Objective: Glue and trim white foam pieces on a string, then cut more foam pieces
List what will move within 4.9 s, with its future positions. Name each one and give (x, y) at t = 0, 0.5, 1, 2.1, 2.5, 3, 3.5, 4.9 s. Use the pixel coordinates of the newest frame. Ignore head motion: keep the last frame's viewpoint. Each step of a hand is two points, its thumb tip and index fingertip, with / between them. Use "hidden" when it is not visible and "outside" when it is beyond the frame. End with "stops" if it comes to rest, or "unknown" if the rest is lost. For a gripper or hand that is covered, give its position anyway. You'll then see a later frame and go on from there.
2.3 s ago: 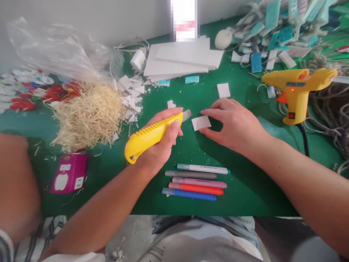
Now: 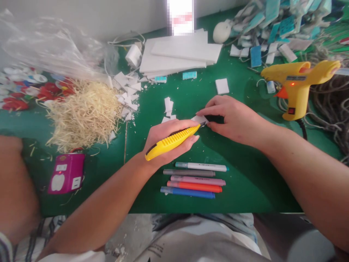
yellow utility knife: (174, 140) (170, 143) (166, 146) (185, 149) (184, 148) (186, 149) (178, 155) (173, 140)
small white rectangular foam piece: (200, 121) (197, 122) (197, 108) (197, 104) (198, 104) (199, 104) (210, 114) (203, 119)
right hand: (208, 121)/(193, 117) (205, 126)/(197, 118) (199, 112)/(194, 106) (206, 96)/(196, 105) (206, 98)/(202, 112) (206, 97)/(200, 111) (209, 99)/(214, 117) (204, 125)/(201, 122)

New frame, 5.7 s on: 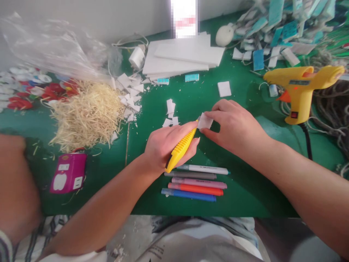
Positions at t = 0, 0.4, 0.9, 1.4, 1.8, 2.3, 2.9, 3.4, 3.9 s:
yellow utility knife: (182, 146) (173, 148) (165, 142) (163, 142) (163, 141) (164, 141) (167, 139) (174, 142) (176, 143)
small white rectangular foam piece: (206, 122) (206, 121) (202, 119) (209, 114) (206, 116) (208, 122) (201, 124) stops
left hand: (195, 137)/(200, 129) (187, 135)/(193, 128) (182, 132)/(187, 119) (180, 131)/(187, 118) (178, 129)/(184, 118) (179, 130)/(185, 118) (183, 128)/(188, 118) (190, 133)/(194, 124) (190, 134)/(196, 124)
right hand: (203, 126)/(204, 123) (204, 126)/(203, 120) (203, 124)/(198, 120) (217, 107)/(211, 101) (209, 122)/(204, 111) (211, 123)/(201, 110) (203, 129)/(200, 118) (203, 127)/(201, 121) (203, 126)/(201, 121)

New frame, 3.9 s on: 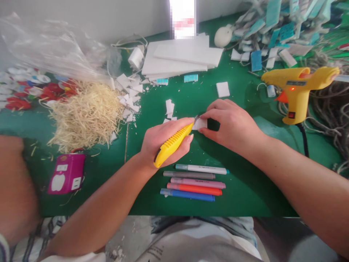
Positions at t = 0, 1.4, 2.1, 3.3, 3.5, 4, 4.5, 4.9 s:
yellow utility knife: (174, 143) (172, 136) (176, 136) (169, 141) stops
left hand: (189, 134)/(195, 124) (194, 125)/(196, 118) (199, 123)/(197, 119) (193, 124)/(195, 122) stops

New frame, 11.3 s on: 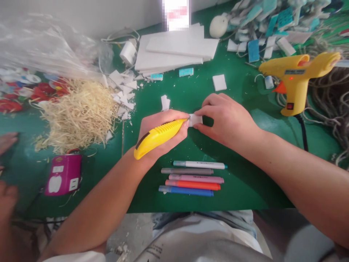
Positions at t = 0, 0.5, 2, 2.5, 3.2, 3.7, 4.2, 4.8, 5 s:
yellow utility knife: (160, 135) (157, 136) (155, 138) (156, 138) (157, 141) (148, 137) (150, 138) (151, 138) (152, 140)
left hand: (186, 122)/(189, 120) (183, 122)/(186, 119) (182, 124)/(185, 121) (183, 125)/(186, 123) (183, 126)/(185, 122) (179, 124)/(183, 121) stops

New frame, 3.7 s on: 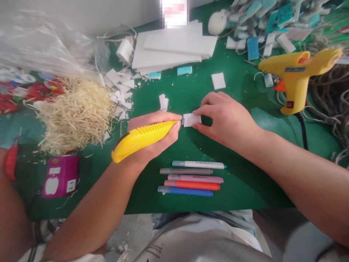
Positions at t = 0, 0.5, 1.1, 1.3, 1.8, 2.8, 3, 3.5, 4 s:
yellow utility knife: (146, 138) (148, 138) (148, 138) (150, 140) (153, 140) (150, 141) (149, 140) (139, 139) (163, 133)
left hand: (177, 124)/(181, 121) (177, 125)/(181, 120) (178, 124)/(180, 120) (179, 125)/(181, 120) (181, 125)/(184, 123) (179, 126)/(182, 123) (178, 127)/(181, 123) (175, 122)/(178, 116) (188, 118)/(187, 110)

